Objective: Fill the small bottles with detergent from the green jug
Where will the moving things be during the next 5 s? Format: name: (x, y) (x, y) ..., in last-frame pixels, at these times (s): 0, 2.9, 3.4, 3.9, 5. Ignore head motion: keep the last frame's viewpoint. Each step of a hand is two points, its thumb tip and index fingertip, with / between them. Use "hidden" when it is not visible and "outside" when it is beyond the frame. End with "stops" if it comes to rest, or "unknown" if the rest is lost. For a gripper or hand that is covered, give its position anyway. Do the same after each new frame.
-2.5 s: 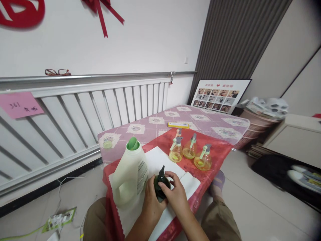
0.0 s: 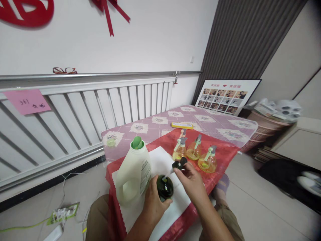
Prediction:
pale green detergent jug: (133, 173) (131, 173) (122, 174) (121, 176) (129, 172)
dark green round bottle: (165, 188) (161, 173) stops
black pump head: (179, 164) hidden (179, 186) stops
left hand: (167, 199)/(158, 176) (123, 173)/(119, 169) (112, 165)/(109, 166) (120, 164)/(116, 165) (131, 168)/(125, 169)
right hand: (175, 168)/(174, 164) (162, 178)/(168, 162) (188, 180)/(189, 174) (187, 183)/(187, 177) (181, 185)/(179, 179)

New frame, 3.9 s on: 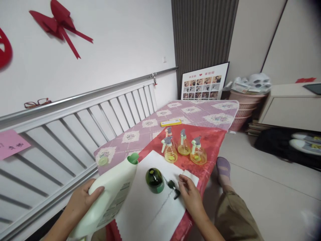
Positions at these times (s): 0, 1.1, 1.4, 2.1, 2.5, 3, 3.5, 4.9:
pale green detergent jug: (106, 197) (111, 192) (111, 191) (108, 188) (107, 187) (106, 186) (106, 185) (105, 183)
left hand: (104, 184)/(102, 186) (115, 186)/(111, 187) (115, 185)/(110, 187) (116, 184)/(109, 184) (116, 182)/(111, 182) (116, 181)/(112, 179) (117, 181)/(112, 175) (118, 179)/(111, 175)
right hand: (180, 182)/(179, 176) (175, 186)/(173, 180) stops

